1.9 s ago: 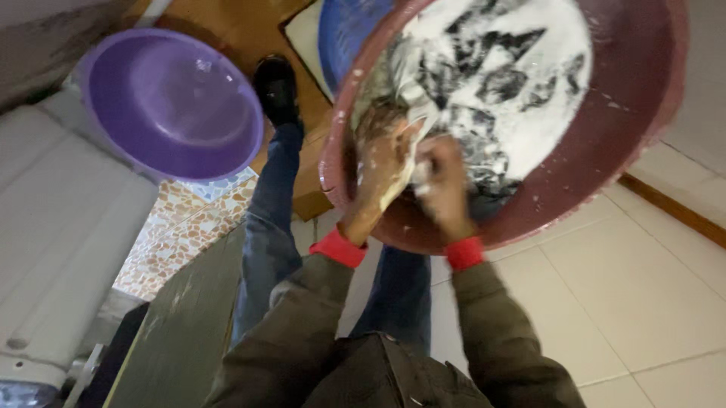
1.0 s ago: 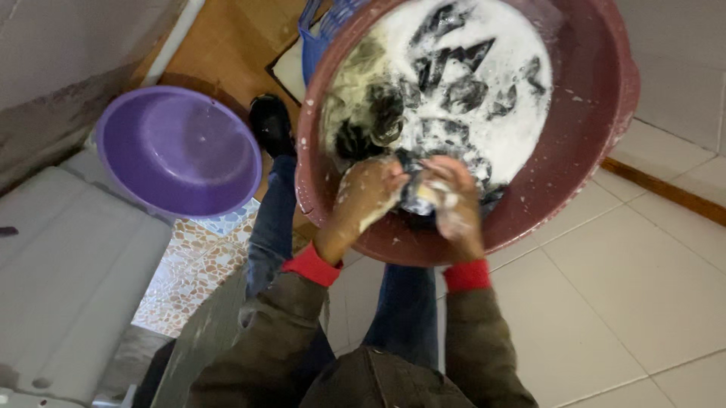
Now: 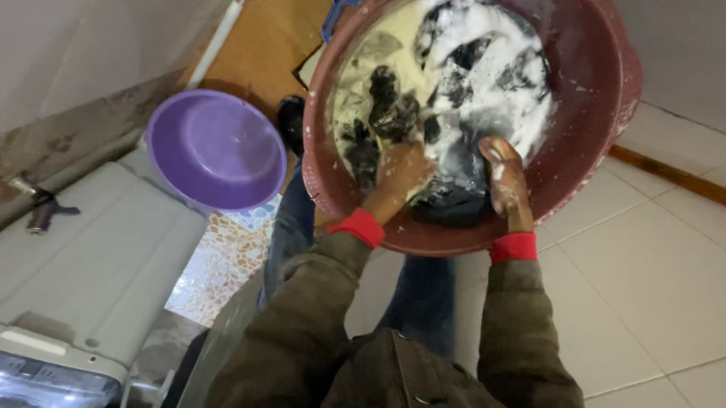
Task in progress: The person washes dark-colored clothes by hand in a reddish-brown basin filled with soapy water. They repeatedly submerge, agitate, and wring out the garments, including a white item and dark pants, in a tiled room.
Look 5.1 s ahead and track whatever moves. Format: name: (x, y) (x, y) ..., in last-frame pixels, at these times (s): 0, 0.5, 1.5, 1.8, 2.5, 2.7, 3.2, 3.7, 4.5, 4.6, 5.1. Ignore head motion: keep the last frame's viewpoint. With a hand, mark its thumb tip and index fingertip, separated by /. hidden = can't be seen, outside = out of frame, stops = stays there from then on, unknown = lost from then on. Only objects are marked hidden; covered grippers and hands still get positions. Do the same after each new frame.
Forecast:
pale yellow soap bar: (535, 222) (598, 253) (551, 168) (543, 152) (507, 184) (494, 195) (457, 228) (455, 229) (510, 188) (515, 184) hidden
wet dark pants: (459, 181) (511, 209) (462, 171) (492, 144) (441, 181) (454, 210) (421, 170) (423, 168) (462, 190) (453, 186) (421, 189)
left hand: (432, 163)/(415, 161) (470, 220)/(474, 185) (449, 147)/(449, 124) (462, 159)/(458, 146) (443, 203)/(458, 205) (445, 223)/(463, 221) (439, 190)/(461, 194) (432, 205)/(451, 199) (498, 266)/(478, 227) (470, 259)/(454, 211) (431, 184)/(450, 183)
right hand: (492, 155)/(486, 140) (582, 268)/(575, 253) (499, 103)/(513, 102) (542, 133)/(530, 140) (478, 163)/(462, 161) (488, 182)/(470, 176) (436, 223)/(466, 198) (419, 222)/(420, 217) (511, 186)/(499, 181) (498, 187)/(495, 184) (449, 220)/(453, 218)

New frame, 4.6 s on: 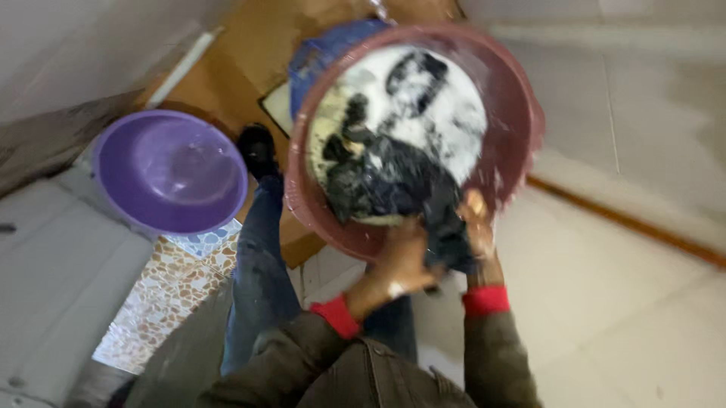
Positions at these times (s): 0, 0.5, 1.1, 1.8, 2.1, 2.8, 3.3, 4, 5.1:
pale yellow soap bar: (475, 203) hidden hidden hidden hidden (436, 162) (449, 185) (477, 239) hidden
wet dark pants: (422, 202) (396, 202) (418, 210) (431, 212) (400, 225) (372, 189) (398, 147) (422, 235) (435, 226)
left hand: (436, 264)/(424, 221) (405, 196)/(421, 197) (413, 208)/(436, 223) (425, 210)/(451, 211) (388, 207)/(408, 211) (381, 211)/(383, 200) (416, 152)/(397, 153) (419, 206)/(416, 200) (442, 244)/(457, 231)
right hand: (461, 204)/(459, 202) (420, 226)/(424, 225) (434, 243)/(449, 232) (466, 234)/(472, 210) (451, 222)/(459, 204) (425, 158)/(434, 151) (416, 175)/(428, 157) (448, 241)/(458, 232) (444, 256)/(450, 254)

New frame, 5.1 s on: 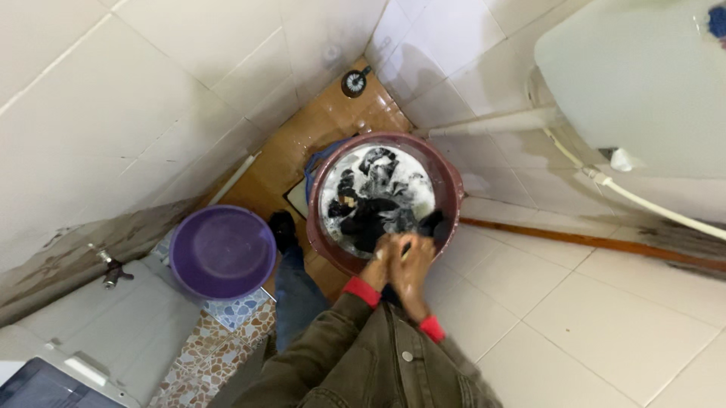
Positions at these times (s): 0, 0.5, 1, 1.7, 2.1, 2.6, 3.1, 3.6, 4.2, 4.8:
pale yellow soap bar: hidden (400, 271) (415, 259) (439, 229) (401, 257) (414, 254) (426, 251) (422, 250) (417, 248) hidden
wet dark pants: (391, 227) (379, 226) (386, 226) (392, 240) (398, 227) (400, 242) (395, 240) (395, 241) (380, 214) (377, 206)
left hand: (399, 238)/(409, 232) (390, 236)/(398, 240) (392, 230)/(399, 236) (382, 247)/(392, 248) (400, 240)/(407, 240) (414, 245)/(411, 238) (386, 225)/(405, 235) (418, 255)/(425, 242) (380, 227)/(387, 213) (384, 233)/(396, 230)
right hand: (400, 243)/(404, 242) (411, 232)/(404, 231) (428, 230)/(408, 235) (430, 233)/(430, 232) (395, 247)/(402, 248) (434, 234)/(428, 222) (409, 257)/(409, 249) (424, 206)/(418, 208) (405, 243)/(405, 237) (389, 245)/(390, 230)

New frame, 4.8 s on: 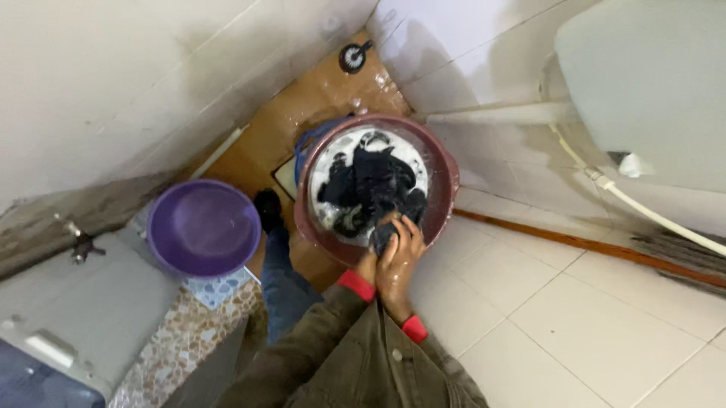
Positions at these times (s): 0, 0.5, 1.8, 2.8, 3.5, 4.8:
pale yellow soap bar: hidden hidden (441, 293) (409, 245) (403, 267) hidden
wet dark pants: (383, 198) (412, 227) (420, 238) (388, 221) (387, 251) (386, 219)
left hand: (387, 227)/(400, 224) (409, 247)/(421, 243) (406, 273)/(404, 261) (399, 241)/(405, 228) (390, 243)/(402, 226) (398, 233)/(403, 237)
right hand: (394, 241)/(396, 226) (455, 225)/(447, 226) (432, 281)/(438, 282) (394, 231)/(404, 244) (392, 267)/(398, 261) (411, 219)/(409, 219)

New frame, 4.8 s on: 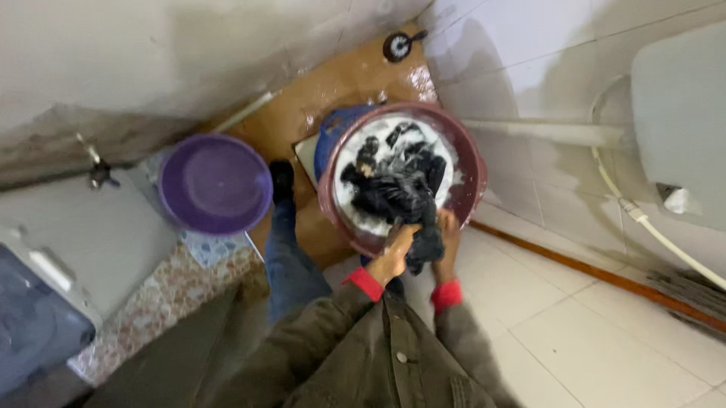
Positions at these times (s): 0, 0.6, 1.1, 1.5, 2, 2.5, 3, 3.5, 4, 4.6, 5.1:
pale yellow soap bar: hidden hidden (440, 245) (435, 253) (429, 265) hidden hidden hidden hidden (466, 238) (435, 220)
wet dark pants: (408, 210) (421, 219) (414, 226) (427, 238) (419, 221) (438, 240) (427, 207) (413, 200) (412, 195) (426, 231) (415, 237)
left hand: (417, 227)/(421, 232) (408, 238)/(424, 240) (413, 206)/(423, 219) (444, 237)/(448, 240) (420, 207)/(436, 221) (429, 240)/(456, 232) (440, 205)/(437, 205) (422, 220)/(435, 230) (418, 223)/(429, 228) (424, 224)/(445, 235) (427, 251)/(419, 250)
right hand: (438, 213)/(435, 213) (444, 230)/(437, 225) (425, 249)/(434, 243) (463, 226)/(464, 212) (416, 263)/(427, 253) (482, 203)/(465, 207) (441, 209)/(439, 197) (434, 222)/(427, 215) (421, 231)/(421, 218) (452, 239)/(455, 232) (437, 217)/(429, 218)

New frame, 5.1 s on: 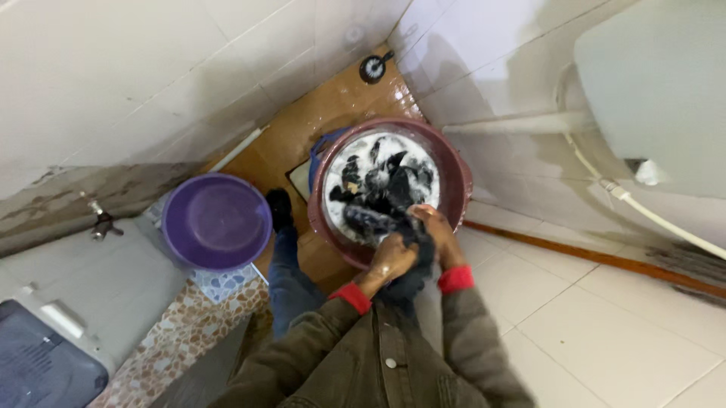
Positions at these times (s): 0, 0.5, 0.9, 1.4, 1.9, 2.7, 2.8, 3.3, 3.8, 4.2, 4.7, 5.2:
pale yellow soap bar: (420, 213) (403, 259) (448, 222) (428, 245) (455, 211) (469, 212) (471, 212) (442, 216) hidden hidden hidden (457, 222)
wet dark pants: (403, 232) (396, 210) (409, 214) (407, 222) (411, 226) (414, 216) (423, 205) (396, 202) (404, 211) (416, 214) (395, 208) (400, 210)
left hand: (417, 245)/(410, 245) (387, 206)/(405, 203) (416, 218)/(425, 221) (398, 204)/(402, 213) (425, 236)/(436, 223) (443, 217)/(435, 220) (436, 213)/(425, 206) (415, 225)/(424, 222) (428, 244)/(433, 250) (412, 232)/(417, 240) (399, 207)/(414, 219) (445, 246)/(447, 252)
right hand: (421, 210)/(414, 212) (395, 257)/(398, 249) (455, 199)/(442, 200) (411, 248)/(417, 235) (435, 206)/(440, 205) (460, 194)/(455, 187) (464, 197)/(465, 185) (432, 205)/(433, 205) (429, 222)/(426, 224) (470, 235)/(465, 239) (423, 226)/(415, 218) (440, 220)/(445, 217)

